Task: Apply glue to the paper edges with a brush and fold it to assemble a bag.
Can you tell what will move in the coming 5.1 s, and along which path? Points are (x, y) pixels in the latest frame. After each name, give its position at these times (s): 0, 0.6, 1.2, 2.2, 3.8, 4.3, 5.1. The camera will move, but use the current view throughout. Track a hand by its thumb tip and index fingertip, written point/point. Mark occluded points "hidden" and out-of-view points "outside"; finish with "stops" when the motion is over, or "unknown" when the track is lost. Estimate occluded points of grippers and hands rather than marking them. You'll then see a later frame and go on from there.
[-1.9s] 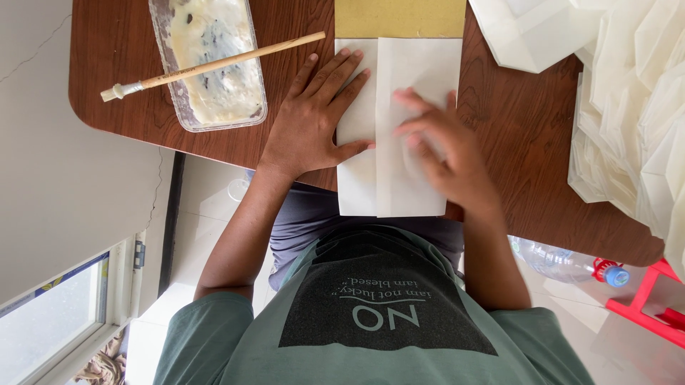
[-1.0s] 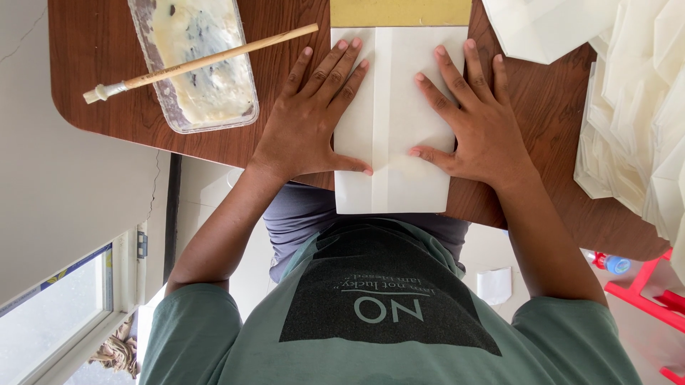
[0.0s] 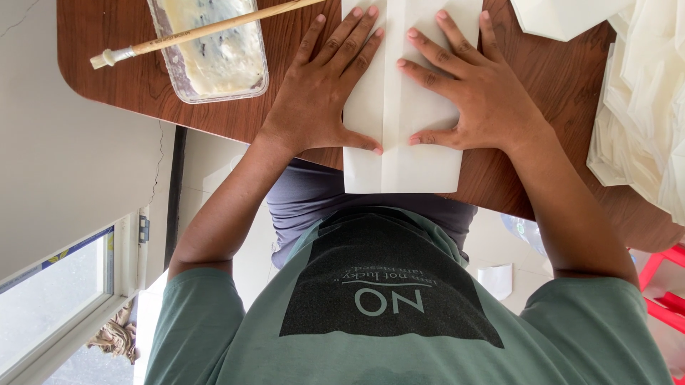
wooden glue brush: (209, 30) (209, 30) (209, 30) (209, 30) (204, 55) (379, 80) (389, 52)
clear plastic glue tub: (210, 32) (210, 32) (210, 32) (210, 32) (210, 32) (210, 32) (281, 82)
white paper sheet: (407, 94) (408, 97) (406, 102) (442, 109) stops
left hand: (391, 154)/(383, 30) (387, 156)/(389, 37) (348, 65)/(383, 40) (358, 59)/(378, 35) (275, 151)/(257, 121) (161, 120)/(139, 91) (214, 121)/(199, 74)
right hand: (410, 141)/(400, 63) (407, 177)/(382, 102) (369, 170)/(367, 127) (491, 197)/(520, 180) (190, 50)/(180, 54) (332, 24)/(331, 44) (313, 77)/(303, 66)

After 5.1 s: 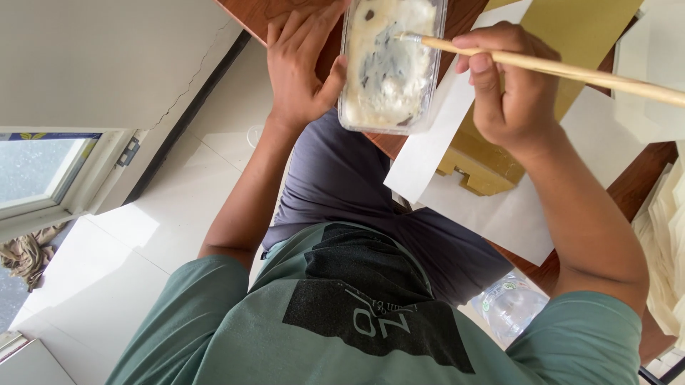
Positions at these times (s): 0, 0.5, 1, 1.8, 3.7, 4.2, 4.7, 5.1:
wooden glue brush: (546, 66) (543, 63) (528, 42) (517, 39) hidden outside outside outside
clear plastic glue tub: (392, 59) (386, 63) (385, 65) (387, 68) outside outside stops
left hand: (341, 54)/(348, 6) (339, 56)/(353, 12) (336, 56)/(351, 11) (333, 56)/(349, 14) (435, 91)/(458, 12) (441, 144)/(492, 65) (420, 171)/(503, 71) (452, 154)/(509, 54)
right hand: (477, 53)/(457, 43) (461, 63)/(442, 59) (467, 55)/(446, 63) (451, 49)/(431, 55) unknown

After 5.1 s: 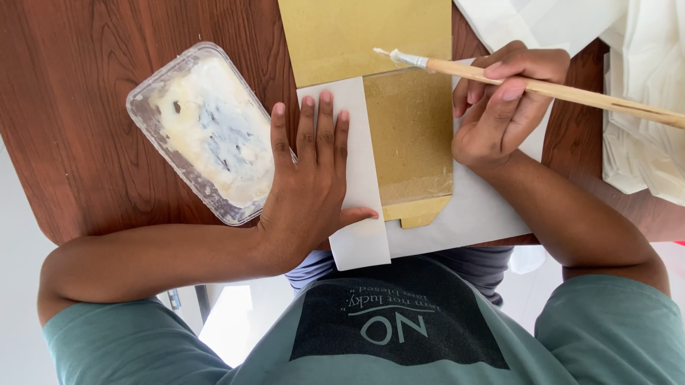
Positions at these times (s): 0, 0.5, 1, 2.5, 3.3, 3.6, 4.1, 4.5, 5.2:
wooden glue brush: (546, 89) (521, 152) (479, 201) (489, 118) (469, 93) (503, 134) (497, 141) (480, 232) (484, 102)
left hand: (374, 212)/(349, 109) (366, 225)/(349, 108) (368, 210)/(346, 105) (365, 217)/(342, 99) stops
right hand: (516, 81)/(496, 70) (492, 155)/(469, 143) (420, 195)/(411, 179) (421, 125)/(414, 112) (423, 110)/(415, 110) (411, 115)/(410, 100) (412, 116)/(416, 106) (411, 200)/(408, 174) (429, 117)/(418, 113)

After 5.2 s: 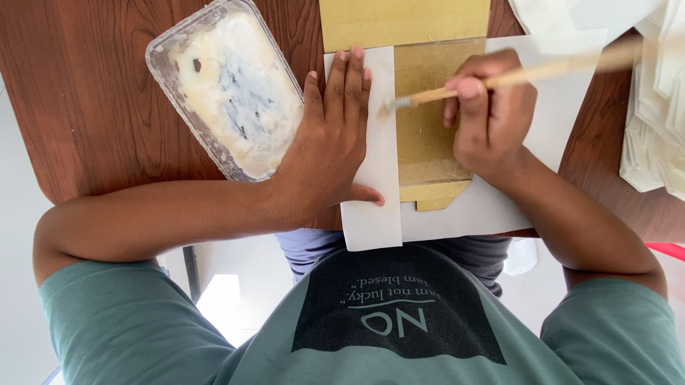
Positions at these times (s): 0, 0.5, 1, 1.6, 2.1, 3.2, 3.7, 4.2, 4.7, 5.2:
wooden glue brush: (524, 75) (508, 116) (516, 168) (521, 163) (517, 151) (514, 197) (612, 119) (464, 156) (355, 175) (379, 173)
clear plastic glue tub: (229, 91) (229, 91) (229, 91) (229, 91) (229, 91) (229, 91) (229, 91) (241, 120) (254, 113) (260, 112)
left hand: (380, 198)/(370, 70) (380, 200)/(367, 70) (379, 200)/(366, 70) (379, 198)/(367, 68) (379, 199)/(367, 69) (380, 199)/(368, 67) (400, 191)/(362, 65) (271, 6)/(262, 5) (281, 9)/(255, 15) (287, 10)/(254, 8)
right hand: (465, 88)/(450, 87) (451, 131)/(435, 143) (442, 128)/(434, 129) (439, 148)/(432, 147) (455, 125)/(448, 124) (440, 174)/(432, 162) (664, 133)/(576, 116) (375, 136)/(383, 120) (285, 136)/(299, 123) (299, 164)/(309, 147)

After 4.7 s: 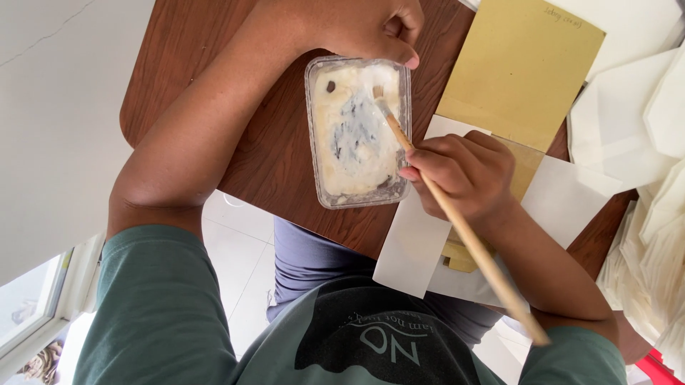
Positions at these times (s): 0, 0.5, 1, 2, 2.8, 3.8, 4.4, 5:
wooden glue brush: (455, 217) (499, 224) (503, 217) (650, 156) hidden (581, 316) (583, 293) (561, 212)
left hand: (415, 64)/(391, 58) (412, 66)/(387, 52) (416, 66)/(386, 42) (426, 67)/(403, 61) (431, 265)/(429, 253) (440, 249)/(447, 220) stops
right hand: (407, 164)/(418, 158) (428, 192)/(428, 181) (437, 185)/(437, 174) (683, 151)/(638, 141) unknown

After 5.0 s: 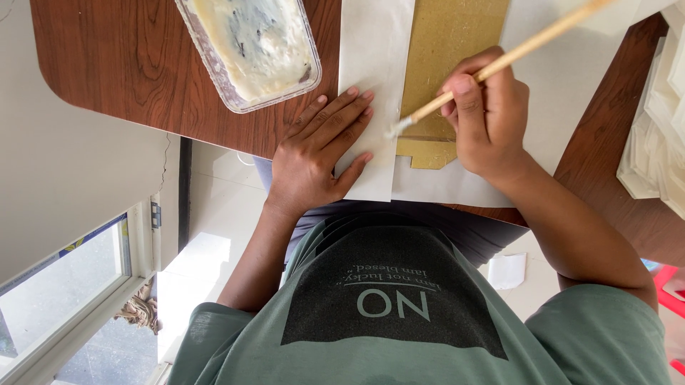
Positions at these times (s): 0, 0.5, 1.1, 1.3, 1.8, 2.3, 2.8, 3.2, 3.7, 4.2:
wooden glue brush: (498, 64) (529, 131) (532, 140) (536, 203) (473, 125) (494, 199) (521, 203) (510, 147) (444, 106) (533, 132)
right hand: (462, 79)/(451, 88) (444, 132)/(438, 129) (453, 129)/(445, 124) (450, 168)/(446, 150) (434, 156)/(424, 158) (406, 198)/(407, 189) (424, 181)/(421, 172) (442, 171)/(430, 168) (414, 143)/(408, 153) (480, 125)/(470, 118)

